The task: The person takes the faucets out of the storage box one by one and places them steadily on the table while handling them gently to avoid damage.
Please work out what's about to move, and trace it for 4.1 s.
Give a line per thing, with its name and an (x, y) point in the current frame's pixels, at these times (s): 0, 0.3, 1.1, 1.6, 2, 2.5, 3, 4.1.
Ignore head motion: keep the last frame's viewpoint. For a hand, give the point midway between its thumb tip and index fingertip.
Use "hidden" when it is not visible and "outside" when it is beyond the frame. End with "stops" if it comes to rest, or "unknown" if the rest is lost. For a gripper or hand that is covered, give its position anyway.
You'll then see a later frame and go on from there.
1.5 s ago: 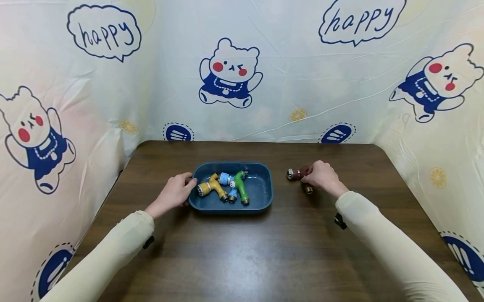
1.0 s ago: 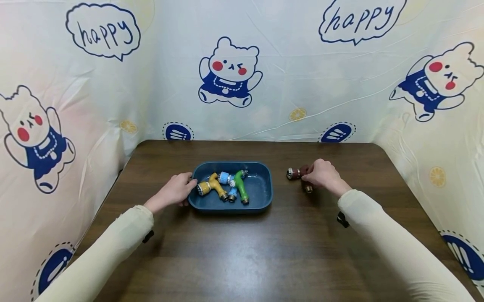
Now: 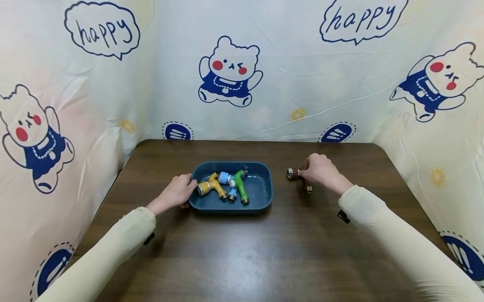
right hand: (296, 173) (296, 170) (292, 166) (287, 164) (283, 165) (276, 167) (269, 168) (257, 168)

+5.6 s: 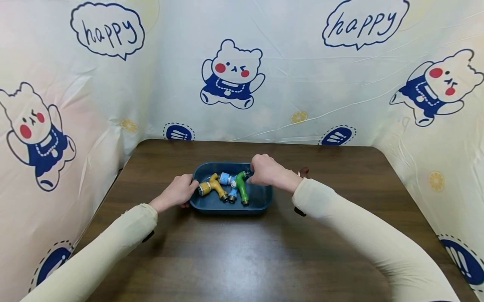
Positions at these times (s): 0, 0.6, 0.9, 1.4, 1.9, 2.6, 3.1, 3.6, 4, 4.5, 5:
right hand: (242, 179) (242, 180) (241, 183) (239, 186) (236, 185) (235, 187) (234, 190) stops

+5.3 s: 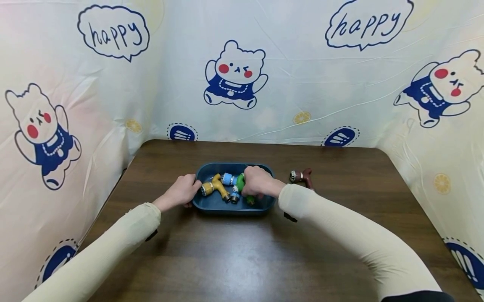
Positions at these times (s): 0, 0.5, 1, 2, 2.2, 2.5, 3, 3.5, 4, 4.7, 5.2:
green faucet: (245, 186) (246, 186) (247, 186) (248, 184) (248, 183) (248, 182) (251, 181) (254, 180) (256, 180) (259, 178) (263, 177)
right hand: (237, 192) (239, 192) (241, 193) (240, 191) (241, 191) (242, 190) (246, 189) (248, 188) (251, 188) (254, 187) (258, 185)

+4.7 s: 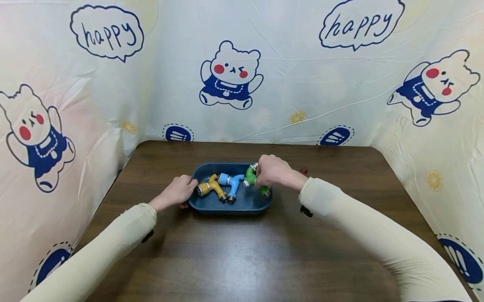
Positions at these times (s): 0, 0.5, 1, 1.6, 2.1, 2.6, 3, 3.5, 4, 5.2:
green faucet: (256, 178) (259, 177) (264, 176) (269, 176) (273, 174) (277, 174) (281, 175) (285, 175) (288, 176) (300, 182)
right hand: (251, 187) (254, 185) (260, 185) (266, 185) (267, 183) (271, 182) (275, 183) (278, 182) (283, 183) (296, 190)

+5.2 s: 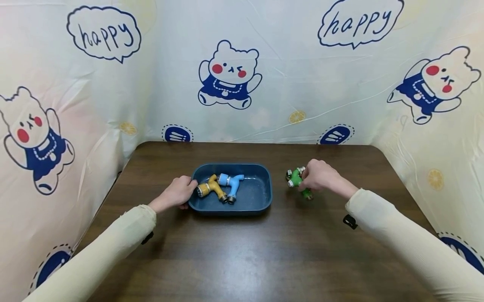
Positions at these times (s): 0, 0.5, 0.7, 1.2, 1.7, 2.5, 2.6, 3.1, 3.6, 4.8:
green faucet: (300, 181) (304, 183) (305, 183) (309, 184) (312, 185) (318, 187) (318, 187) (321, 187) (326, 186) (333, 183)
right hand: (296, 190) (299, 191) (300, 190) (304, 191) (307, 192) (314, 195) (314, 195) (317, 195) (321, 195) (328, 191)

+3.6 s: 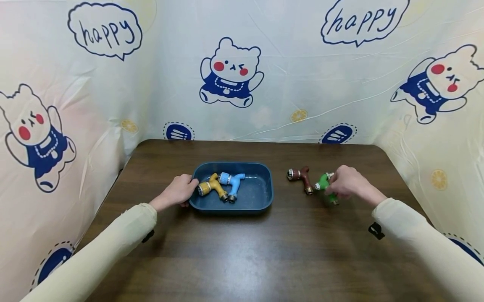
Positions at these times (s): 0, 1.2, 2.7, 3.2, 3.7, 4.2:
green faucet: (327, 185) (335, 182) (336, 181) stops
right hand: (322, 194) (329, 191) (330, 186) stops

